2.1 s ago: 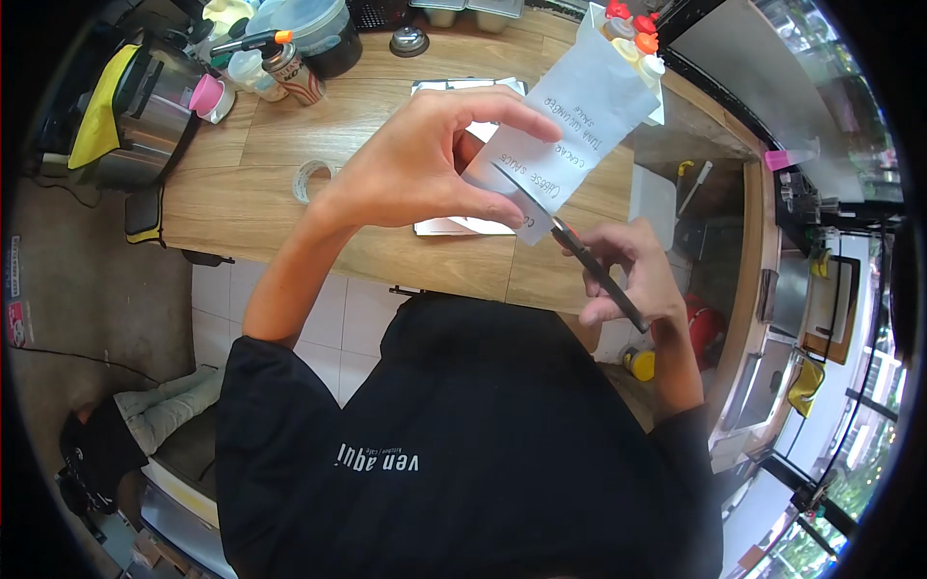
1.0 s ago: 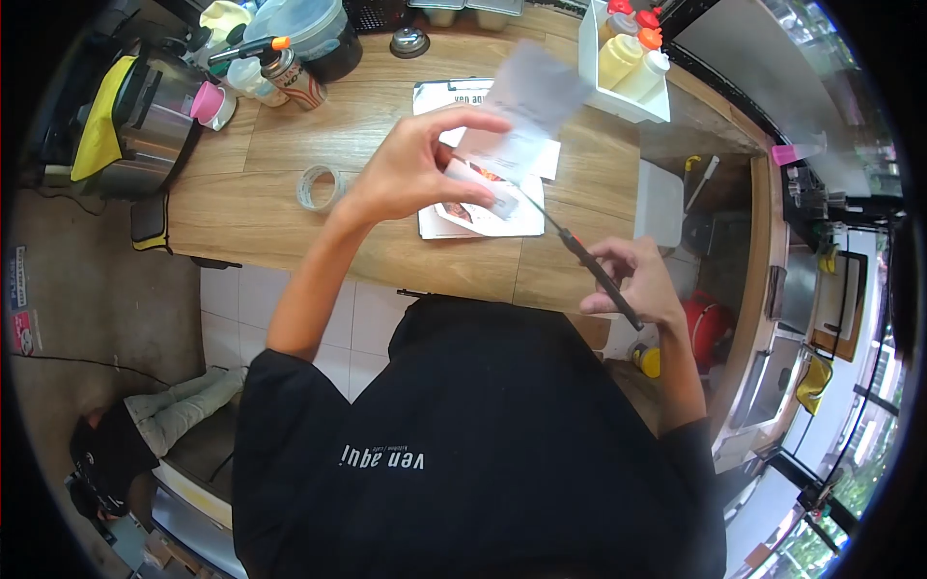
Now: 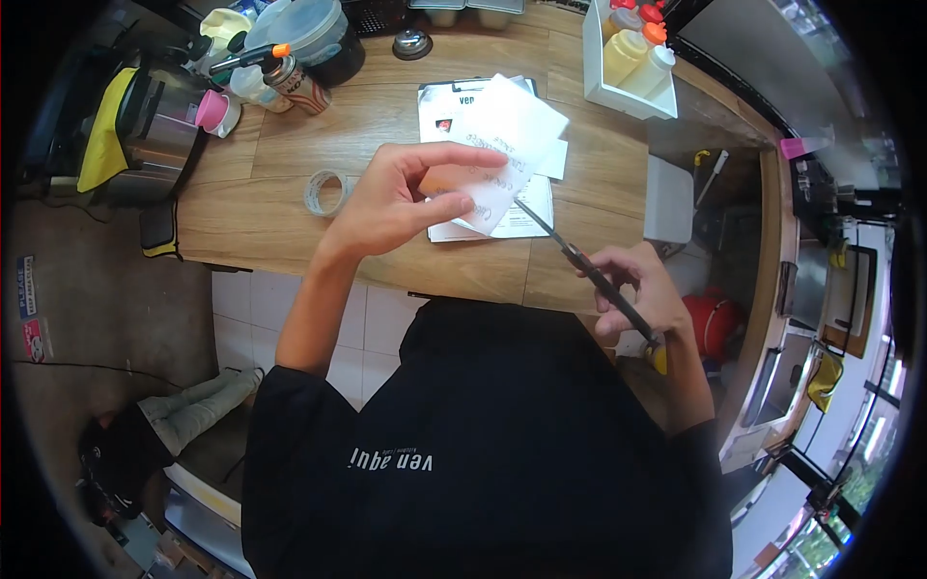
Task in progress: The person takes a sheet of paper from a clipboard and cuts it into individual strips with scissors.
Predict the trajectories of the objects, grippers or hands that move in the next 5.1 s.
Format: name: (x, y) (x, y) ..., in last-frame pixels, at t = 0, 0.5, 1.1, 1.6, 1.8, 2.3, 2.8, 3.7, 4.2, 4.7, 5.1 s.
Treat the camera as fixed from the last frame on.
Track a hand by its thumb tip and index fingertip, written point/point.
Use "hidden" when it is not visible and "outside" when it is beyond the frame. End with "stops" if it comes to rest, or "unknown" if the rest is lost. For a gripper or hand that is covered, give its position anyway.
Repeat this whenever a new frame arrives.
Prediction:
black scissors with orange accent: (579, 261) (584, 263) (591, 260) (601, 264) (601, 257) (598, 255) (588, 253) (585, 249) (579, 241) (605, 251) (592, 254)
white paper sheet with handwritten sauce labels: (500, 145) (533, 147) (550, 144) (570, 143) (575, 142) (599, 152) (590, 155) (581, 153) (579, 154) (471, 155) (496, 162)
left hand: (473, 200)/(493, 157) (494, 232)/(525, 172) (510, 229)/(550, 167) (522, 225)/(569, 166) (536, 228)/(573, 167) (550, 240)/(587, 180) (542, 242)/(580, 183) (537, 239)/(571, 175) (532, 240)/(569, 175) (478, 191)/(484, 171) (492, 174)/(507, 142)
right hand: (590, 330)/(584, 275) (594, 338)/(585, 272) (603, 344)/(592, 274) (606, 335)/(609, 272) (606, 329)/(613, 268) (607, 330)/(614, 266) (596, 327)/(602, 263) (595, 330)/(601, 268) (587, 318)/(594, 265) (606, 307)/(611, 273) (598, 313)/(605, 270)

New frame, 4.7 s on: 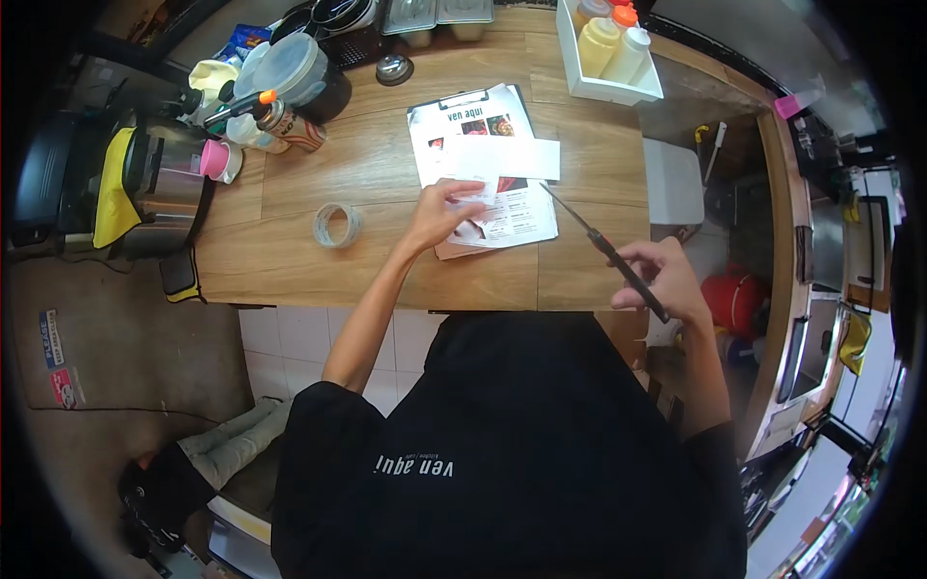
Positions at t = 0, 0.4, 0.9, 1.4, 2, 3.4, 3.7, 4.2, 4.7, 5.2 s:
white paper sheet with handwritten sauce labels: (463, 171) (478, 176) (508, 164) (506, 165) (515, 161) (543, 169) (548, 166) (554, 163) (510, 131) (453, 160)
left hand: (476, 204)/(479, 184) (476, 189)/(486, 156) (501, 233)/(515, 175) (497, 237)/(519, 179) (499, 233)/(526, 172) (525, 241)/(558, 184) (529, 240)/(563, 183) (532, 239)/(562, 182) (506, 195)/(518, 154) (458, 185)/(458, 169)
right hand: (609, 302)/(613, 267) (602, 309)/(606, 266) (615, 333)/(612, 269) (615, 341)/(608, 267) (614, 338)/(609, 267) (603, 333)/(611, 267) (602, 332)/(608, 266) (595, 324)/(603, 263) (611, 311)/(618, 264) (603, 293)/(611, 259)

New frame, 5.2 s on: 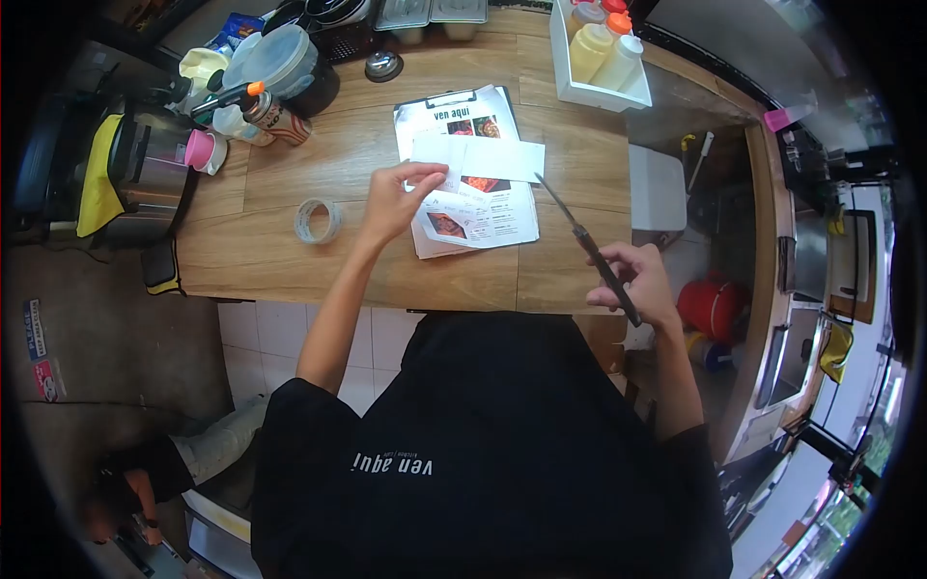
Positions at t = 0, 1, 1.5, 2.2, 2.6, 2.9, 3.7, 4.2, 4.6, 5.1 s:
black scissors with orange accent: (587, 243) (581, 266) (586, 271) (582, 272) (583, 272) (585, 269) (584, 260) (583, 265) (574, 257) (583, 250)
white paper sheet with handwritten sauce labels: (437, 159) (483, 203) (495, 210) (499, 218) (501, 215) (507, 215) (534, 211) (542, 215) (537, 212) (458, 178)
left hand: (441, 185)/(442, 169) (481, 236)/(516, 165) (484, 240)/(530, 168) (490, 234)/(531, 175) (488, 234)/(531, 172) (489, 231)/(538, 173) (508, 233)/(549, 172) (514, 236)/(559, 182) (514, 239)/(558, 181) (459, 205)/(471, 171)
right hand: (583, 298)/(592, 264) (593, 350)/(586, 276) (597, 355)/(583, 275) (600, 365)/(582, 277) (596, 358)/(582, 280) (595, 350)/(588, 279) (590, 339)/(598, 277) (581, 339)/(588, 273) (575, 332)/(580, 264) (575, 305)/(586, 274)

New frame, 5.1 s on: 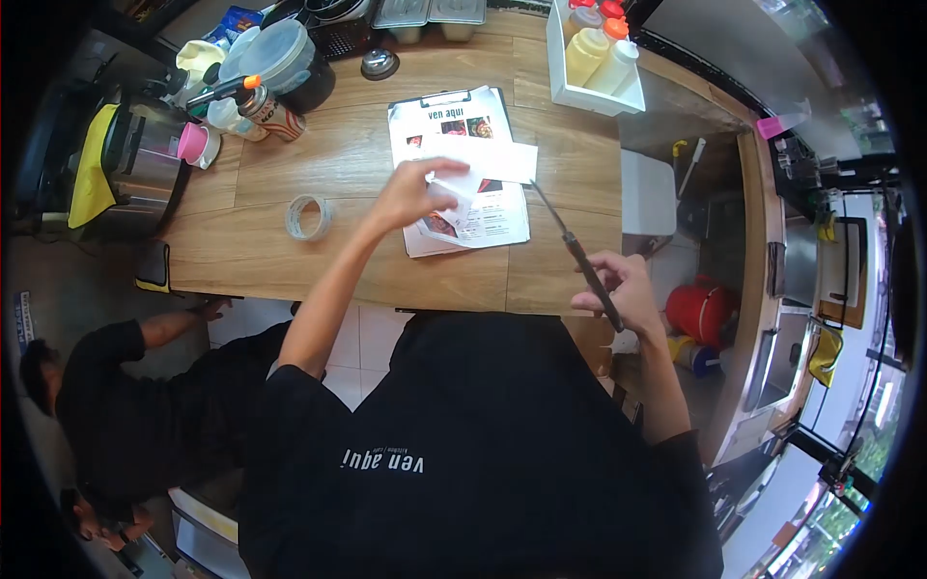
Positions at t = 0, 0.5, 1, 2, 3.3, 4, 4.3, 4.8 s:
black scissors with orange accent: (575, 250) (581, 246) (573, 244) (560, 281) (579, 285) (581, 278) (582, 273) (581, 268)
white paper sheet with handwritten sauce labels: (452, 177) (373, 149) (346, 144) stops
long white paper sheet with handwritten dish labels: (495, 158) (495, 158) (476, 150) (463, 187) (518, 196) (536, 196) (549, 193) (559, 187)
left hand: (452, 204)/(464, 170) (374, 151)/(373, 141) (436, 158)/(449, 126) (444, 213)/(456, 184) (486, 238)/(539, 176) (498, 237)/(552, 175) (509, 239)/(565, 179) (504, 229)/(564, 174)
right hand: (567, 305)/(578, 274) (566, 292)/(575, 268) (558, 287)/(566, 264) (560, 328)/(567, 292) (585, 361)/(586, 296) (589, 351)/(597, 293) (591, 352)/(594, 290) (586, 344)/(590, 282)

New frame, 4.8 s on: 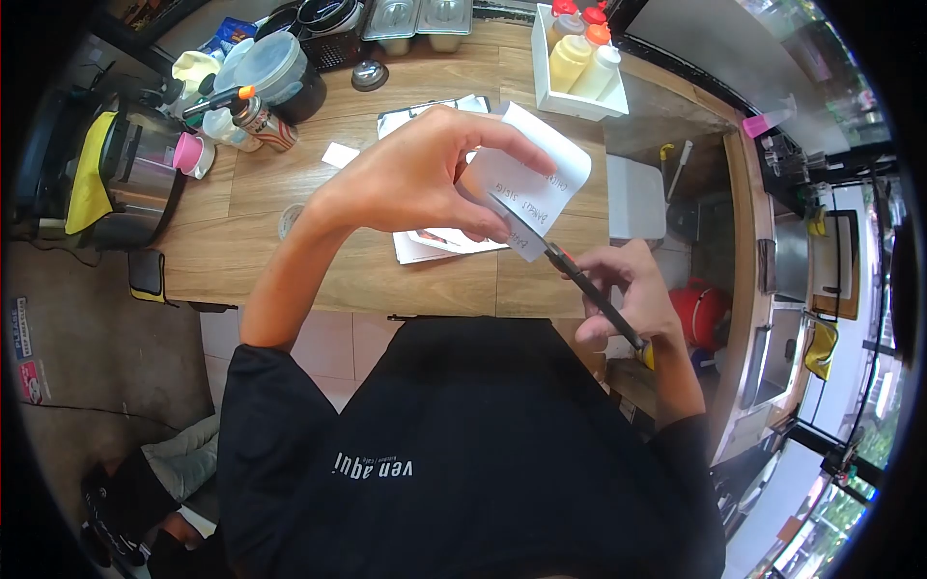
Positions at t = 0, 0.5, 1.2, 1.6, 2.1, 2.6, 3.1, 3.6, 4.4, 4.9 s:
black scissors with orange accent: (563, 263) (563, 260) (559, 251) (550, 242) (559, 255) (551, 252) (547, 253) (557, 257) stops
long white paper sheet with handwritten dish labels: (529, 177) (531, 170) (533, 165) (533, 164) (439, 147) (454, 164) (470, 157) (486, 161) (499, 156) (516, 164)
left hand: (486, 225)/(541, 171) (489, 222)/(548, 164) (495, 221)/(546, 160) (497, 219)/(550, 164) (438, 212)/(441, 179) (442, 199)/(461, 145) (452, 215)/(489, 143) (461, 218)/(504, 145) (470, 219)/(520, 147) (485, 227)/(539, 156)
right hand: (571, 337)/(574, 277) (565, 333)/(564, 267) (558, 317)/(564, 263) (548, 302)/(557, 253) (556, 298)/(564, 277) (560, 311)/(555, 262) (563, 327)/(548, 262) (572, 337)/(553, 264) (560, 324)/(568, 266) (558, 328)/(559, 263)

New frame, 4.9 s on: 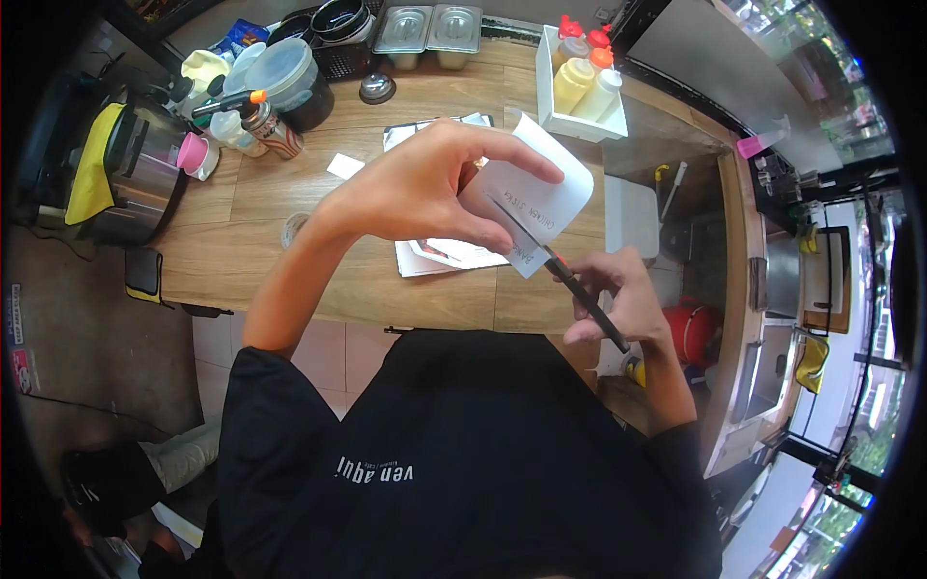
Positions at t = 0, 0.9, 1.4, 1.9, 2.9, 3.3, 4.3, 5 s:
black scissors with orange accent: (561, 272) (552, 259) (566, 268) (559, 264) (566, 268) (564, 265) (558, 255) (591, 290)
long white paper sheet with handwritten dish labels: (530, 185) (538, 173) (449, 169) (476, 149) (515, 155) (520, 156) (546, 155) (403, 180)
left hand: (499, 243)/(552, 179) (500, 234)/(551, 172) (440, 221)/(446, 191) (460, 210)/(476, 164) (481, 231)/(531, 172) (489, 225)/(537, 172) (499, 229)/(555, 181) (417, 205)/(416, 177)
right hand: (562, 340)/(562, 280) (546, 315)/(555, 265) (561, 310)/(570, 285) (566, 324)/(557, 270) (578, 341)/(569, 276) (568, 330)/(577, 277) (553, 313)/(561, 261) (572, 322)/(580, 306)

